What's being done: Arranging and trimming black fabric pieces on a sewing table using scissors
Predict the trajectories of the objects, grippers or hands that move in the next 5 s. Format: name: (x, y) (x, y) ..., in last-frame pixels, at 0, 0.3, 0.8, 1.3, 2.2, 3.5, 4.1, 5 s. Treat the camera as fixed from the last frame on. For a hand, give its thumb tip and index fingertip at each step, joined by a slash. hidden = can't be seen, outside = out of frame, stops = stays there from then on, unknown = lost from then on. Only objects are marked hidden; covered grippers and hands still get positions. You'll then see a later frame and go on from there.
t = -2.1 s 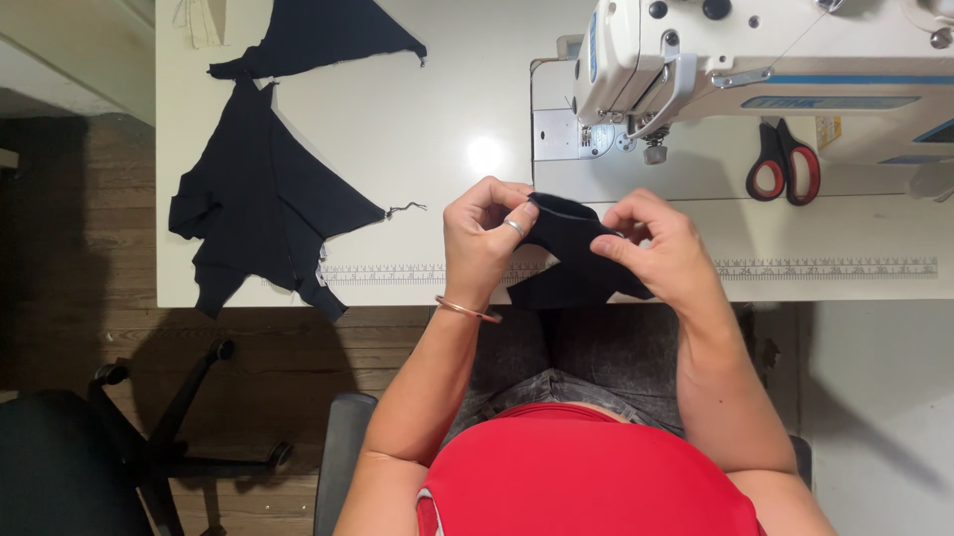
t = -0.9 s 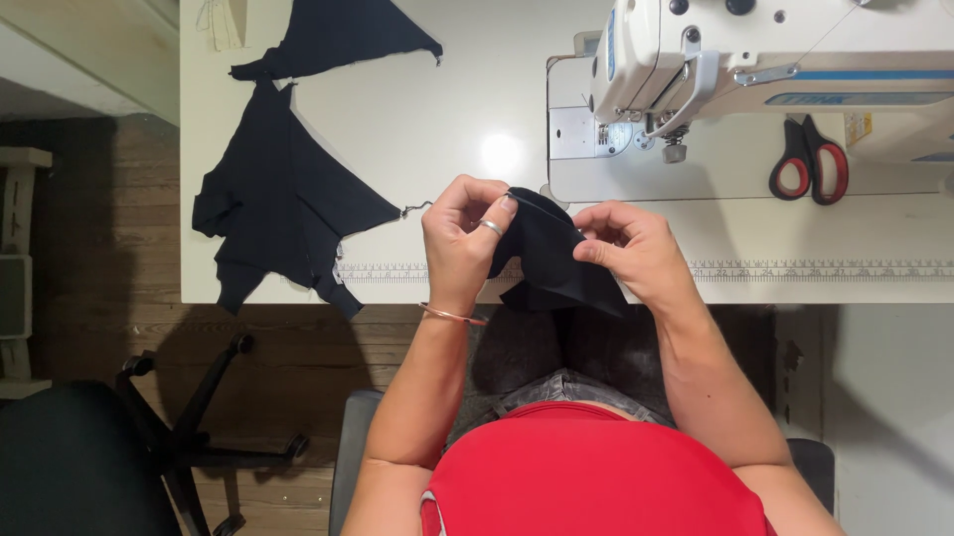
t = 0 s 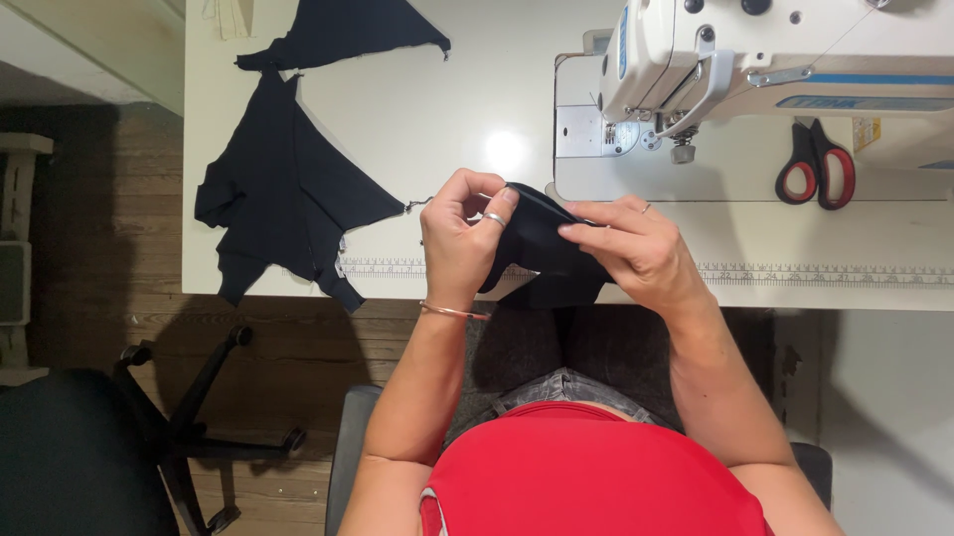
black fabric piece: (546, 250) (536, 249) (524, 255) (515, 250) (521, 251) (547, 247) (524, 227) (524, 204)
left hand: (506, 191)/(502, 194) (506, 190)/(500, 194) (498, 195)/(492, 197) (479, 201)/(471, 202) (480, 197)/(473, 208) (595, 164)/(583, 151) (589, 212)/(596, 189) (593, 190)/(594, 151)
right hand: (579, 236)/(564, 233) (565, 243)/(554, 231) (544, 238)/(541, 226) (523, 220)/(525, 194) (542, 210)/(545, 207) (578, 248)/(597, 189) (574, 255)/(607, 176) (574, 227)/(607, 139)

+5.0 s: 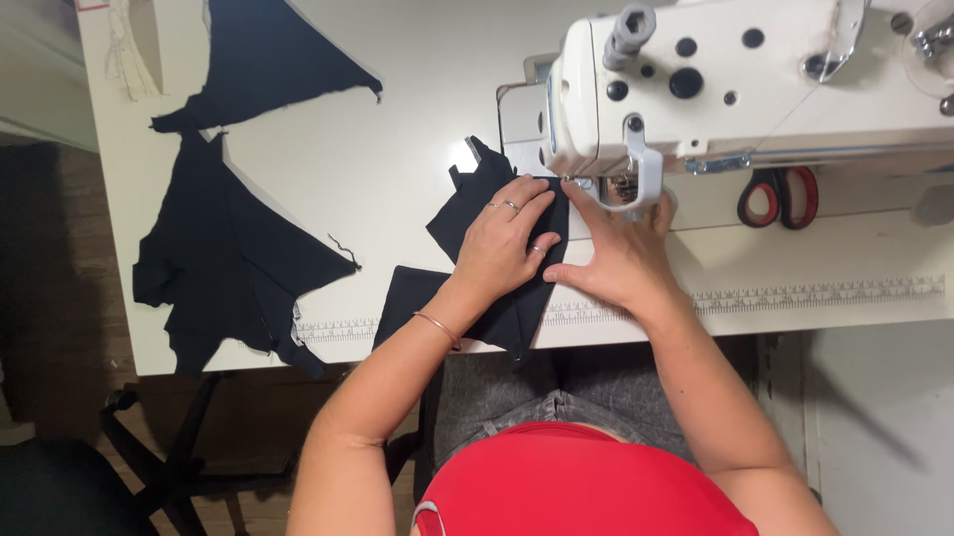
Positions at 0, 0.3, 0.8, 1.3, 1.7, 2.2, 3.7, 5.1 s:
black fabric piece: (484, 256) (482, 245) (482, 244) (475, 245) (474, 244) (478, 243) (482, 238) (483, 210)
left hand: (556, 233)/(552, 193) (554, 218)/(561, 187) (549, 218)/(565, 187) (546, 219)/(561, 189) (545, 222)/(561, 191) (550, 221)/(565, 187) (547, 236)/(564, 200) (559, 198)/(542, 171)
right hand: (538, 278)/(565, 182) (531, 266)/(576, 178) (733, 208)/(747, 209) (826, 237)/(892, 205) (848, 253)/(871, 221) (716, 254)/(688, 242) (572, 278)/(547, 268) (567, 247)/(557, 229)

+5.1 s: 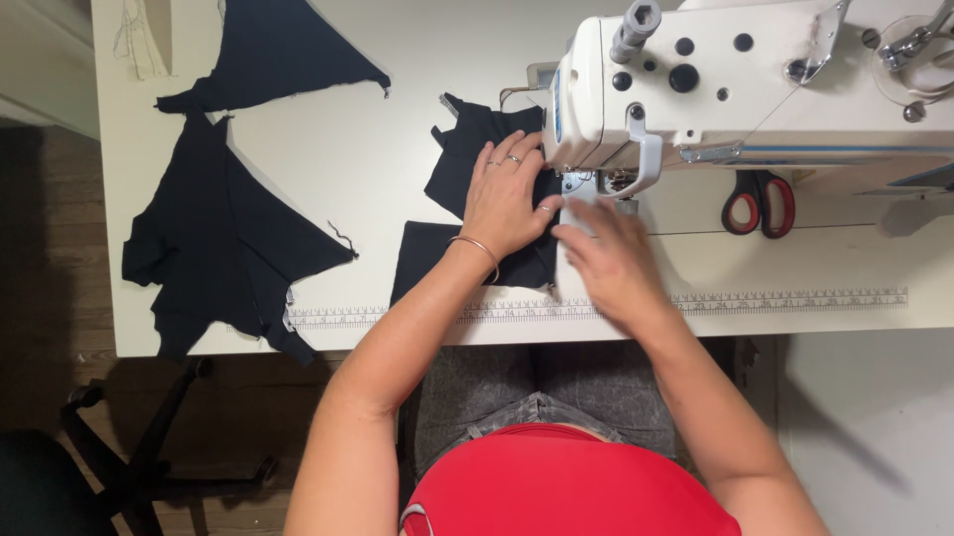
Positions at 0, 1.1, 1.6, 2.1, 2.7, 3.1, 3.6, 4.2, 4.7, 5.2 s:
black fabric piece: (484, 208) (491, 180) (486, 167) (487, 153) (472, 153) (409, 163) (408, 201) (426, 282) (443, 283) (443, 277)
red and black scissors: (757, 191) (757, 191) (754, 193) (759, 240) (624, 327) (548, 275) (521, 252) (561, 322) (564, 293) (676, 276)
left hand: (558, 200)/(544, 174) (558, 194)/(546, 145) (556, 197)/(549, 113) (559, 188)/(547, 102) (543, 180)/(533, 94) (477, 164)/(444, 82) (483, 213)/(436, 126) (499, 292)/(431, 218) (497, 282)/(432, 222) (412, 180)/(407, 203)
right hand: (565, 246)/(555, 229) (817, 257)/(881, 225) (753, 223)/(749, 203) (767, 270)/(759, 245) (644, 370)/(628, 319) (568, 303)/(549, 272) (530, 269)/(526, 236) (588, 343)/(566, 314) (584, 327)/(571, 281) (694, 318)/(692, 284)

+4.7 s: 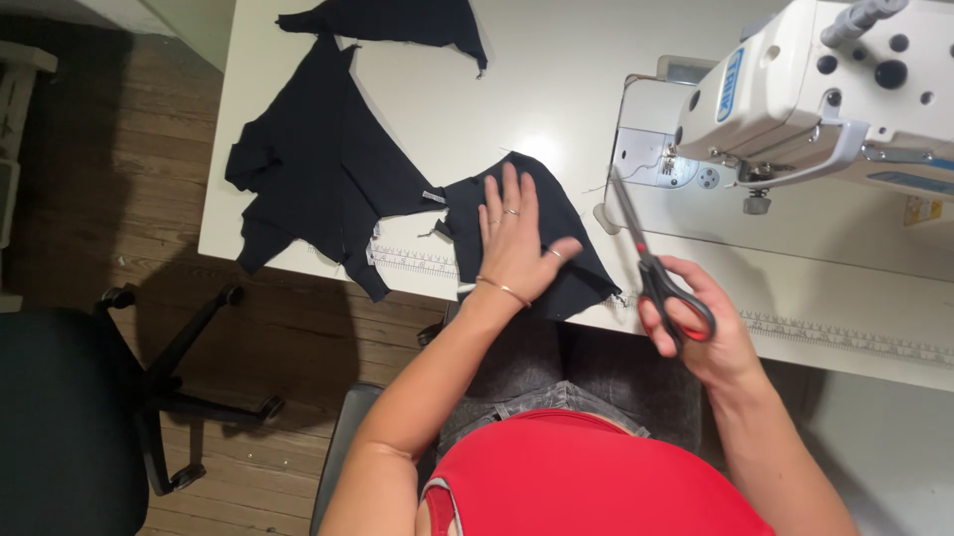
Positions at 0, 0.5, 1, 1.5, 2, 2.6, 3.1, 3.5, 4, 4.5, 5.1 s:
black fabric piece: (525, 238) (522, 234) (517, 231) (508, 228) (505, 228) (539, 210) (539, 201) (546, 209) (564, 208) (587, 204) (556, 193)
red and black scissors: (651, 268) (755, 281) (806, 256) stops
left hand: (579, 247)/(527, 176) (517, 132)/(505, 154) (489, 215)/(505, 186) (452, 214)/(453, 215) (454, 194)/(455, 193) (543, 70)/(547, 66) (552, 73)/(557, 69) (482, 123)/(493, 116) (467, 55)/(479, 45) (584, 264)/(595, 260) (553, 252)/(565, 222)
right hand: (668, 302)/(660, 257) (766, 324)/(771, 291) (585, 268)/(579, 249) (567, 222)/(563, 219) (576, 229)/(566, 217) (532, 304)/(505, 268) (526, 291)/(504, 254) (649, 227)/(634, 221) (668, 294)/(673, 292) (733, 271)/(742, 270) (652, 324)/(618, 319)

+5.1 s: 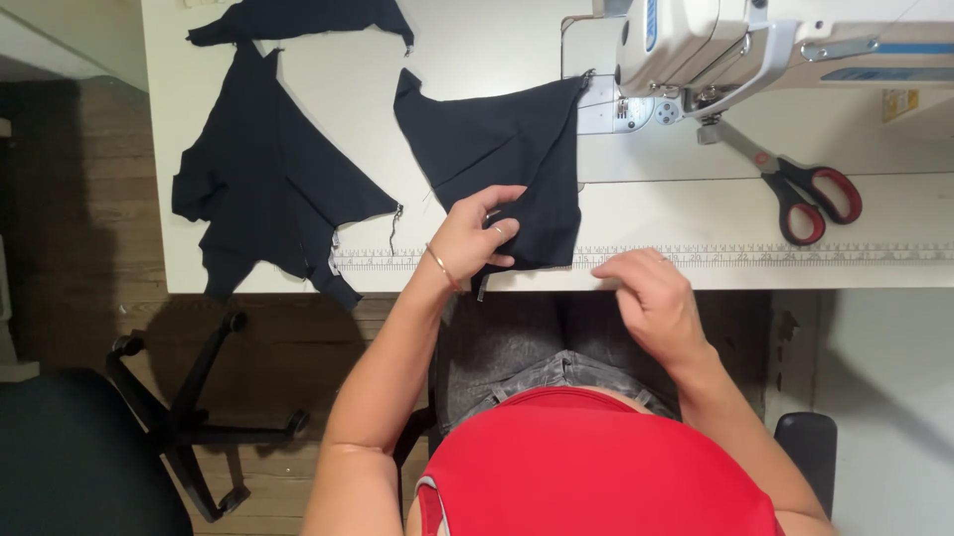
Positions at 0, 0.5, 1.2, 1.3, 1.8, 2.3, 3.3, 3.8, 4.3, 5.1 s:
black fabric piece: (507, 161) (498, 165) (498, 163) (497, 167) (501, 169) (502, 170) (501, 166) (500, 163) (499, 168) (505, 181)
left hand: (515, 223)/(523, 189) (504, 249)/(504, 190) (525, 242)/(524, 235) (521, 239)/(519, 233) (527, 242)/(525, 234) (532, 251)/(528, 231) (532, 246)/(539, 233) (524, 247)/(541, 218) (518, 244)/(526, 212) (555, 291)/(548, 286)
right hand: (629, 276)/(593, 278) (634, 235)/(596, 229) (593, 246)/(561, 256) (602, 244)/(571, 256) (606, 242)/(572, 257) (598, 239)/(568, 251) (592, 255)/(574, 251) (571, 253)/(576, 223) (571, 260)/(573, 186) (603, 218)/(565, 208)

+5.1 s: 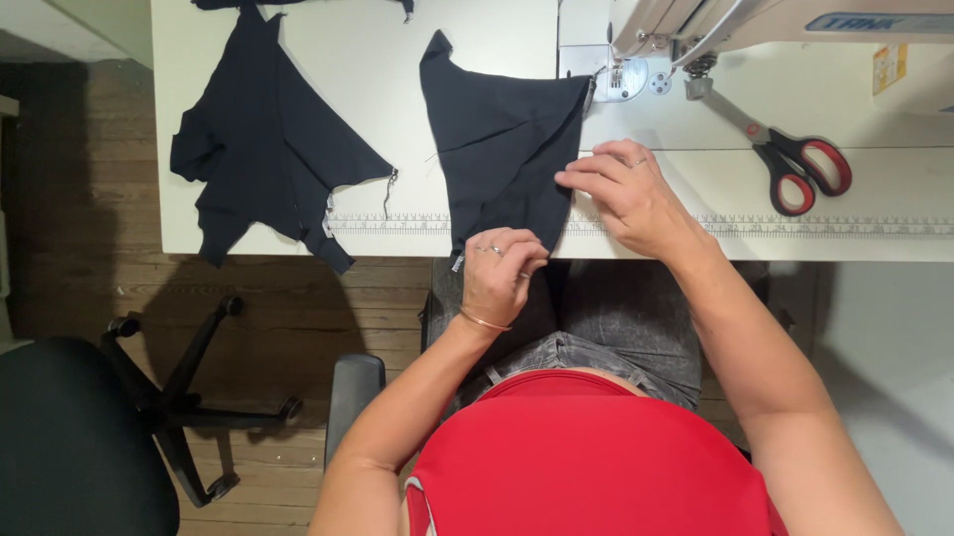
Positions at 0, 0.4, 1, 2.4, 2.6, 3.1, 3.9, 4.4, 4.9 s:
black fabric piece: (504, 149) (414, 190) (563, 199) (529, 155) (534, 153) (532, 153) (528, 156) (531, 150) (535, 136)
left hand: (549, 258)/(543, 254) (361, 109)/(366, 124) (615, 123)/(613, 96) (601, 139)/(615, 84) (602, 135)/(618, 85) (602, 133)/(620, 88) (592, 149)/(606, 110) (585, 148)/(612, 107) (590, 135)/(605, 91)
right hand: (599, 190)/(562, 179) (434, 230)/(420, 182) (609, 191)/(608, 172) (826, 118)/(859, 99) (911, 152)/outside (907, 150)/outside (663, 172)/(621, 150) (621, 186)/(590, 169) (624, 177)/(595, 163)

